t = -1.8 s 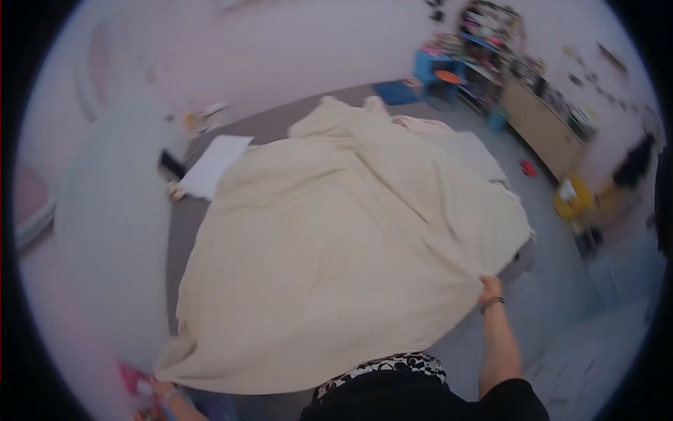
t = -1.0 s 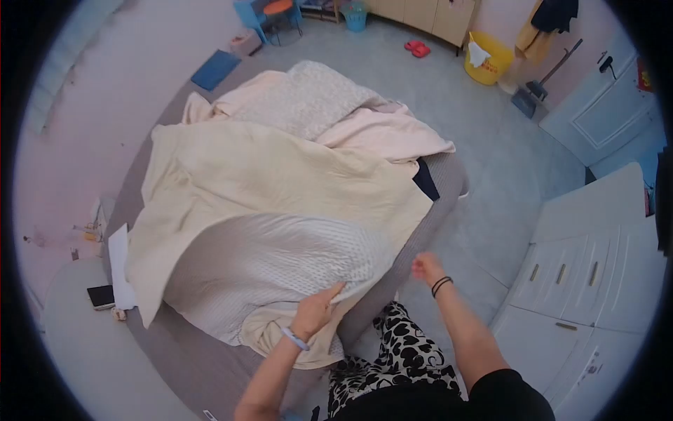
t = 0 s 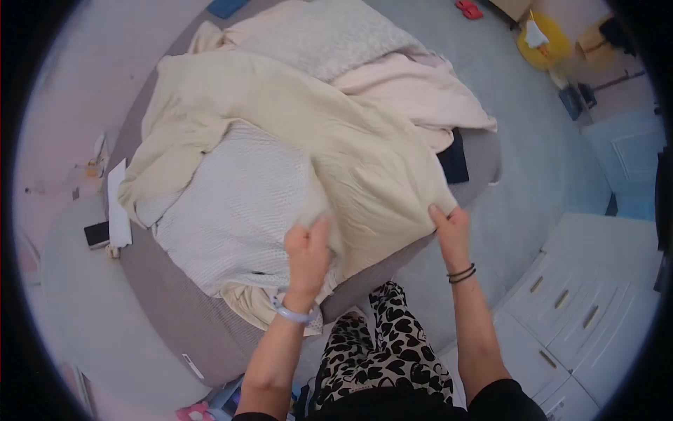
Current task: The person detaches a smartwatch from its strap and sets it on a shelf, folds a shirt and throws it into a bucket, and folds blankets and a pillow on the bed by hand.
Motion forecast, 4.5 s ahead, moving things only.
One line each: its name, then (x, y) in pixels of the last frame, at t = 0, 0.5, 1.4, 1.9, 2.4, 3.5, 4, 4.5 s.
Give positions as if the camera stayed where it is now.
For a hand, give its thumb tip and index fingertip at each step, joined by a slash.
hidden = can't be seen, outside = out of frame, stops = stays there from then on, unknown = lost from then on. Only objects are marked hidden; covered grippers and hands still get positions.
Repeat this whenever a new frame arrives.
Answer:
cream and grey dotted blanket: (284, 184) (196, 224) (222, 187) (145, 237) (140, 318) outside outside outside
left hand: (332, 223)/(336, 221) (257, 265)/(249, 252) (242, 219)/(246, 208) (282, 286)/(257, 253) (229, 344)/(197, 332) outside outside outside
right hand: (434, 207)/(434, 195) (393, 249)/(391, 230) (376, 208)/(371, 206) (274, 262)/(264, 256) unknown

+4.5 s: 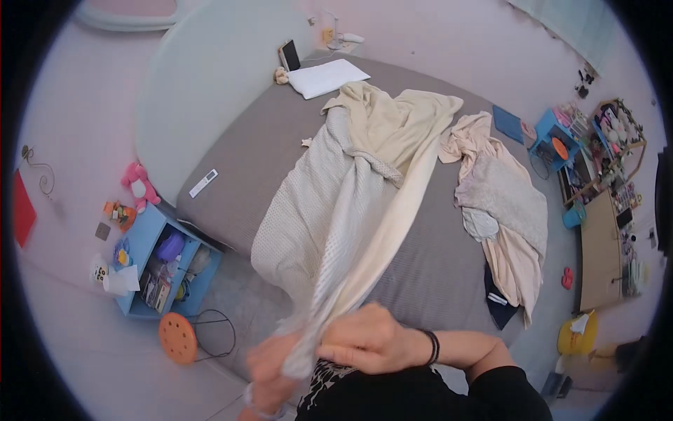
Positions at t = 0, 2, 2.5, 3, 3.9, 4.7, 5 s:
cream and grey dotted blanket: (347, 200) hidden (368, 201) (267, 127) (216, 113) (307, 120) (323, 122)

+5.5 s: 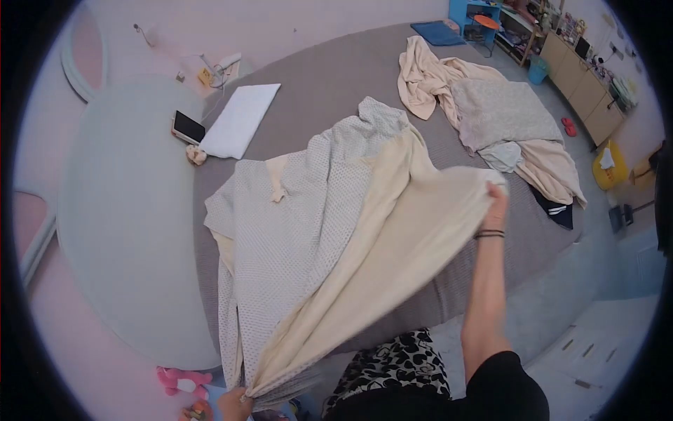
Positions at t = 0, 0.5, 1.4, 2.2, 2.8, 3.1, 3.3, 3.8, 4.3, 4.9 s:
cream and grey dotted blanket: (326, 237) (349, 241) (352, 233) (363, 218) (386, 227) (396, 231) (393, 233) (365, 257) (331, 186) (346, 271)
left hand: (249, 398)/(245, 388) (278, 389)/(279, 381) (292, 384)/(289, 379) (292, 382)/(286, 376) unknown
right hand: (492, 189)/(482, 181) (504, 272)/(503, 270) (423, 209)/(421, 208) (466, 157)/(469, 161) unknown

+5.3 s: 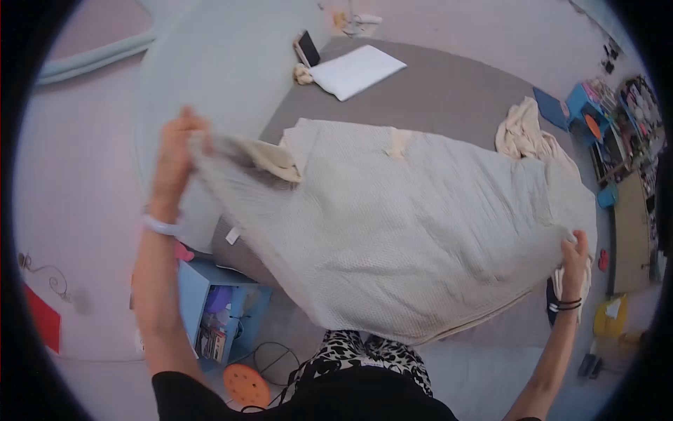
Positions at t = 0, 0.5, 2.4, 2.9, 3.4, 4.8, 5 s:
cream and grey dotted blanket: (394, 232) (388, 205) hidden hidden hidden (406, 247) (405, 241)
left hand: (184, 115)/(197, 150) (444, 203)/(417, 211) unknown
right hand: (566, 246)/(572, 231) (415, 228)/(407, 219) unknown

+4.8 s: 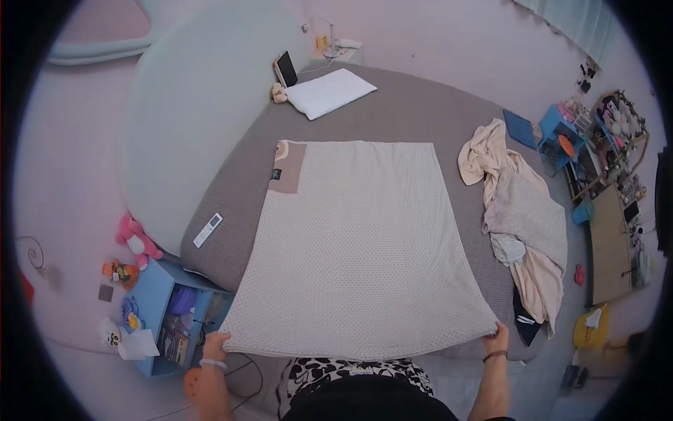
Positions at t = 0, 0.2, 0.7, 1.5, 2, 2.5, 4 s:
cream and grey dotted blanket: (357, 247) (355, 247) (356, 196) (352, 196) (339, 257) (381, 231) (390, 247)
left hand: (225, 345)/(224, 334) (216, 350)/(217, 339) (231, 167)/(225, 164) (266, 204)/(262, 209) (228, 255)/(226, 249) (427, 258)/(434, 247) (356, 268)/(354, 265)
right hand: (500, 321)/(494, 318) (505, 331)/(500, 326) (500, 169)/(499, 164) (413, 206)/(411, 211) (401, 291)/(398, 293) (441, 299)/(437, 302) (446, 264)/(442, 261)

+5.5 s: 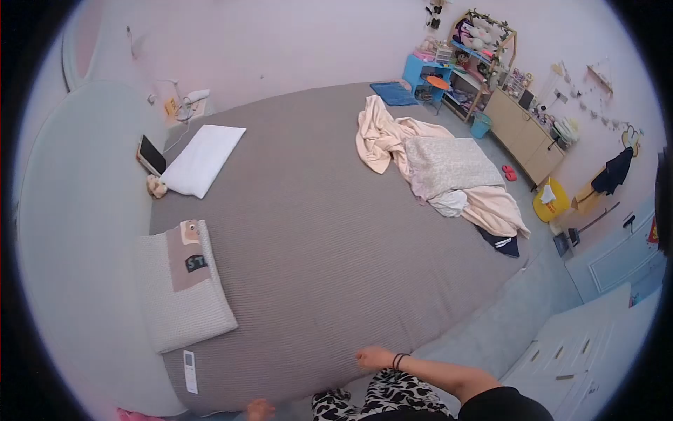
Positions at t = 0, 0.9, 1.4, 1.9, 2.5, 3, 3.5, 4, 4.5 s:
grey floral pillow with lilac trim: (452, 165) (452, 165) (452, 165) (455, 172) (477, 173) (449, 264) (437, 279) (426, 270) (421, 275)
left hand: (263, 401)/(263, 399) (370, 333)/(366, 330) (451, 226)/(448, 229) (456, 182)/(458, 172) (499, 171)/(499, 169) (484, 280)/(477, 275) (408, 267)/(401, 269) (377, 274)/(374, 277) (361, 304)/(352, 300)
right hand: (358, 364)/(357, 360) (478, 313)/(475, 316) (495, 219)/(494, 221) (484, 223)/(486, 226) (488, 222)/(486, 226) (492, 271)/(483, 274) (490, 276)/(479, 279) (482, 271)/(478, 274) (498, 252)/(500, 253)

